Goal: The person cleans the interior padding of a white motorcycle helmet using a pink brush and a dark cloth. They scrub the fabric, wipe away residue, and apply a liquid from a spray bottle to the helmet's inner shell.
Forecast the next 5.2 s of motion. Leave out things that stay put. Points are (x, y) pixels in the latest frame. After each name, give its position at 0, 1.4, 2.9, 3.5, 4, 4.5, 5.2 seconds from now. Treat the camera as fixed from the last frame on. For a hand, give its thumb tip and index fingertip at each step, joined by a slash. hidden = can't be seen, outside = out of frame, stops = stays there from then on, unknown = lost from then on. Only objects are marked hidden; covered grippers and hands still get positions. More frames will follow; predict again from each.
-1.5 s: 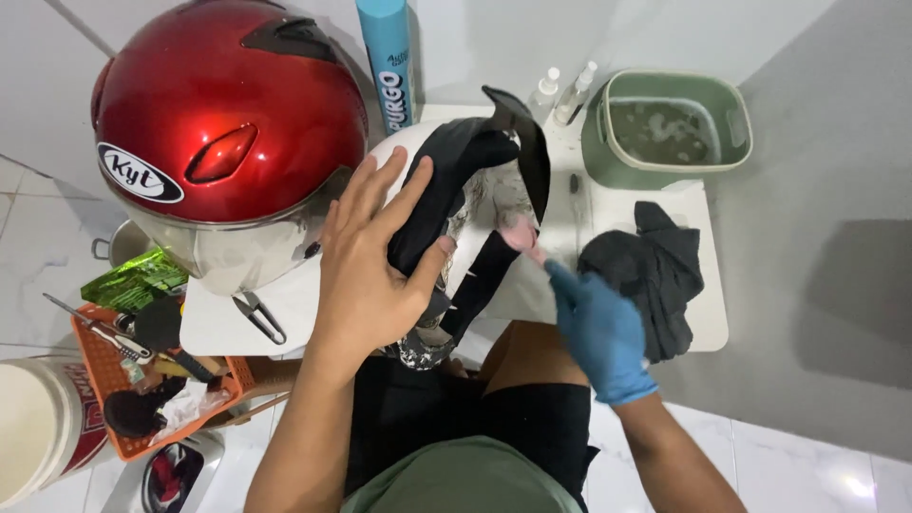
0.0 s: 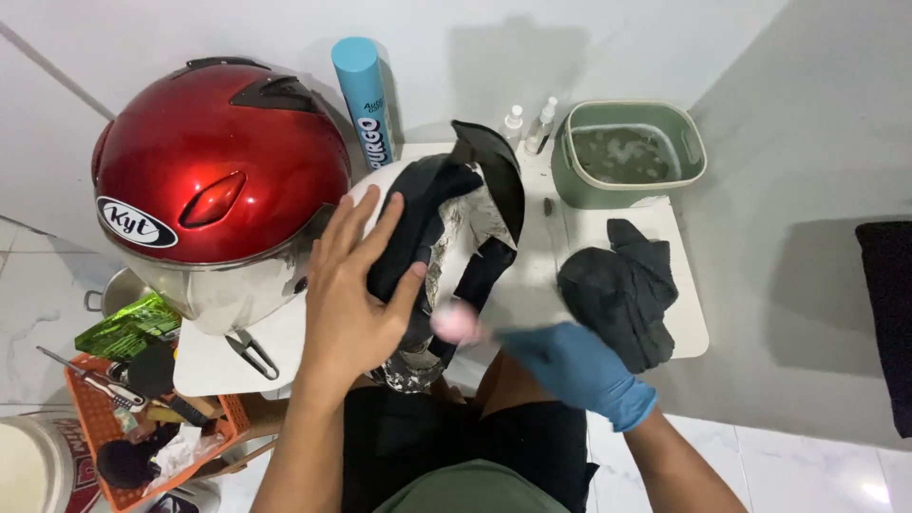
pink brush: (473, 329) (493, 316) (476, 328) (472, 320) (678, 191) (711, 187) (689, 236)
left hand: (417, 267)/(399, 198) (374, 285)/(367, 196) (408, 308)/(406, 214) (412, 308)/(409, 213) (408, 303)/(400, 211) stops
right hand: (515, 345)/(495, 328) (522, 351)/(510, 327) (523, 352)/(501, 331) (527, 355)/(497, 330) (674, 228)/(671, 208) (693, 231)/(709, 189) (648, 277)/(697, 254)

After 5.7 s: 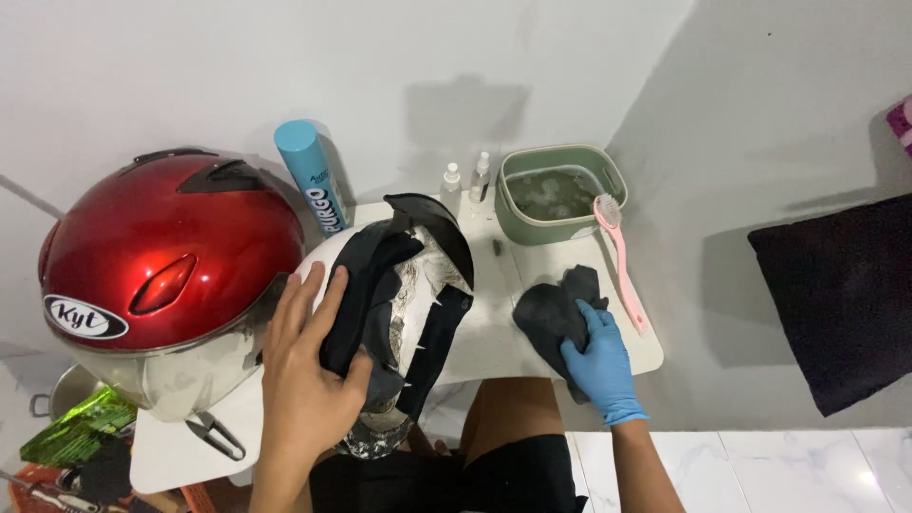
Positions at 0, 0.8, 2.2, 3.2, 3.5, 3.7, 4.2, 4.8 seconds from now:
white helmet liner with black padding: (388, 316) (379, 309) (386, 317) (367, 319) (380, 313) (380, 317) (385, 322) (410, 340)
dark gray cloth: (559, 322) (443, 306) (427, 334) (448, 300) (431, 370) (446, 417) (425, 381) (506, 318)
left hand: (359, 354)/(342, 270) (375, 358)/(356, 272) (376, 384)/(365, 301) (360, 378)/(335, 295) (383, 381)/(363, 298) (376, 384)/(357, 301) (378, 393)/(360, 309) (336, 376)/(305, 300)
right hand: (568, 342)/(579, 301) (448, 353)/(441, 312) (432, 333)/(421, 311) (458, 346)/(439, 315) (455, 415)/(423, 396) (485, 399)/(456, 384) (451, 407)/(420, 392) (514, 342)/(529, 288)

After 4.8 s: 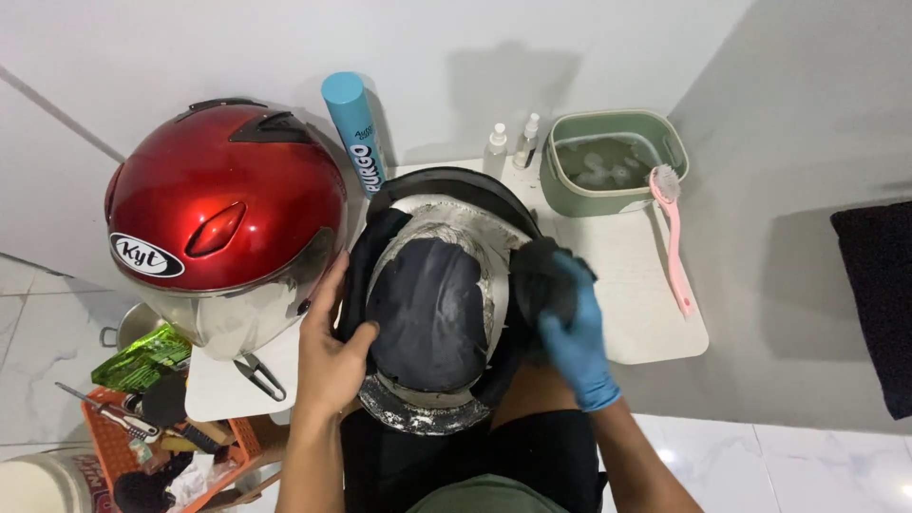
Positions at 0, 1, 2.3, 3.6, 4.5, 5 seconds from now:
white helmet liner with black padding: (442, 299) (429, 292) (438, 268) (455, 278) (469, 277) (468, 287)
dark gray cloth: (542, 285) (538, 332) (395, 347) (384, 370) (386, 330) (386, 331)
left hand: (368, 328)/(341, 252) (356, 330)/(326, 265) (399, 401)/(395, 387) (411, 365)/(402, 348) (391, 344)/(391, 317) (387, 323)/(389, 297)
right hand: (548, 310)/(567, 256) (550, 376)/(530, 327) (454, 414)/(436, 346) (450, 423)/(436, 389) (505, 406)/(496, 336) (485, 412)/(489, 379)

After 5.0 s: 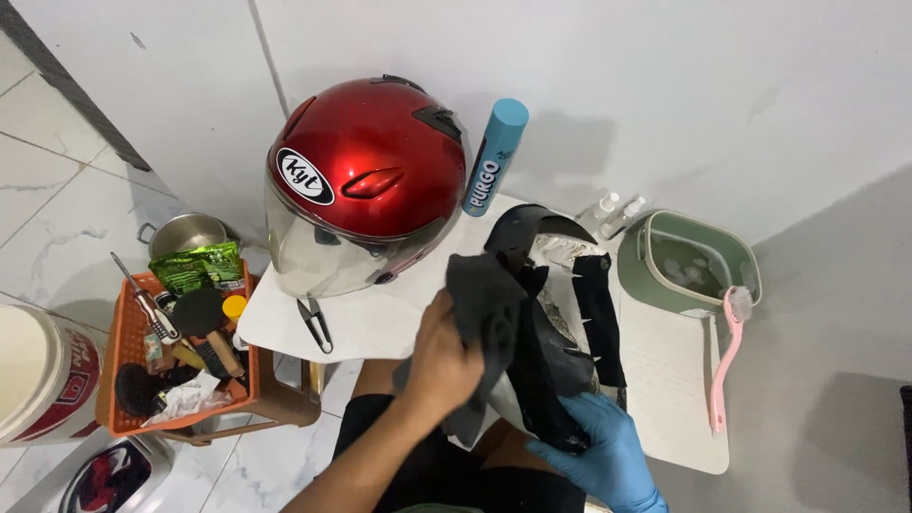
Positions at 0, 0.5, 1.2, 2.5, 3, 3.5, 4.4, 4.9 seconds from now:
white helmet liner with black padding: (553, 321) (553, 298) (555, 304) (595, 302) (568, 334) (573, 356) (572, 349) (561, 345)
dark gray cloth: (482, 328) (521, 368) (502, 364) (503, 381) (472, 347) (452, 341) (444, 339) (453, 337)
left hand: (489, 321)/(492, 300) (542, 414)/(548, 404) (521, 410)/(515, 364) (517, 414)/(516, 379) (483, 306)/(483, 276) (485, 280)/(498, 256) (472, 332)/(472, 295) (463, 355)/(459, 313)
right hand: (528, 441)/(542, 411) (558, 415)/(562, 389) (533, 418)/(549, 384) (651, 420)/(635, 367) (640, 447)/(629, 401) (676, 458)/(666, 411) (647, 467)/(631, 427) (655, 409)/(633, 372)

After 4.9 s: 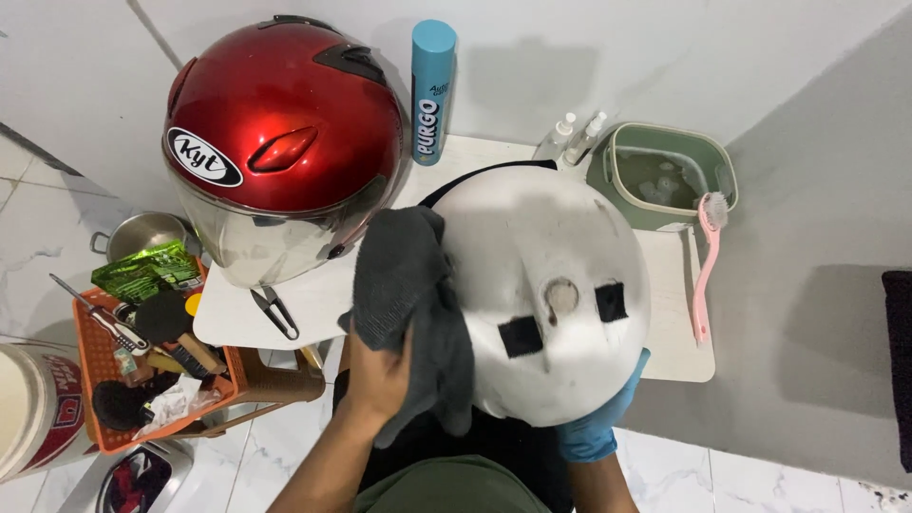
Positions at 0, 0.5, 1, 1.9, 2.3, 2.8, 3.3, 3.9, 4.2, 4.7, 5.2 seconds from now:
white helmet liner with black padding: (534, 292) (527, 292) (530, 283) (539, 264) (543, 266) (553, 293) (547, 328) (549, 346) (488, 347) (479, 343) (521, 285)
dark gray cloth: (409, 311) (435, 317) (467, 316) (518, 348) (436, 379) (455, 284) (413, 285) (397, 310) (352, 312) (360, 365) (424, 321)
left hand: (423, 328)/(411, 285) (474, 336)/(423, 272) (543, 401)/(493, 369) (558, 448)/(540, 424) (505, 453)/(506, 423) (462, 275)/(483, 238) (398, 260)/(423, 229) (392, 330)/(392, 299) (344, 358)/(344, 329) (355, 352)/(348, 339) (428, 298)/(404, 268)
right hand: (635, 343)/(610, 309) (629, 352)/(592, 307) (628, 361)/(589, 315) (639, 357)/(581, 318) (650, 345)/(622, 304) (660, 379)/(635, 333) (634, 446)/(618, 405) (576, 407)/(563, 378) (577, 376)/(565, 351) (592, 307)/(565, 294) (615, 251)/(607, 251)

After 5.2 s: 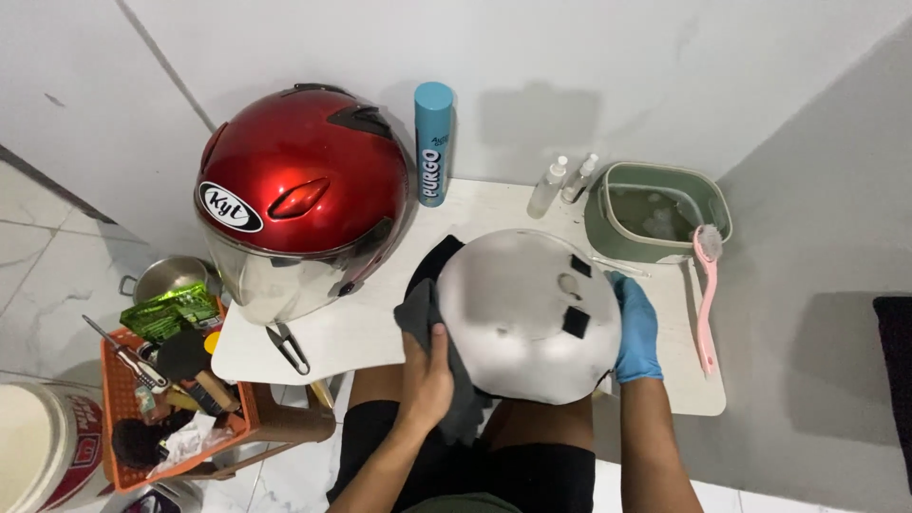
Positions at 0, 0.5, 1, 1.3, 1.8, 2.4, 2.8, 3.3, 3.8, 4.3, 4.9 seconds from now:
dark gray cloth: (432, 349) (433, 337) (432, 334) stops
white toothbrush with dark bristles: (616, 265) (616, 265) (601, 263) (611, 257) hidden hidden hidden hidden hidden (696, 216) (675, 240)
right hand: (616, 280)/(608, 280) (614, 285)/(619, 261) (616, 290)/(613, 271) (640, 276)/(640, 287) (672, 206)/(671, 205) (656, 211)/(653, 209) (661, 211)/(664, 207) (674, 214)/(671, 212) (664, 214)/(662, 214) (690, 258)/(679, 226) (665, 281)/(665, 257)

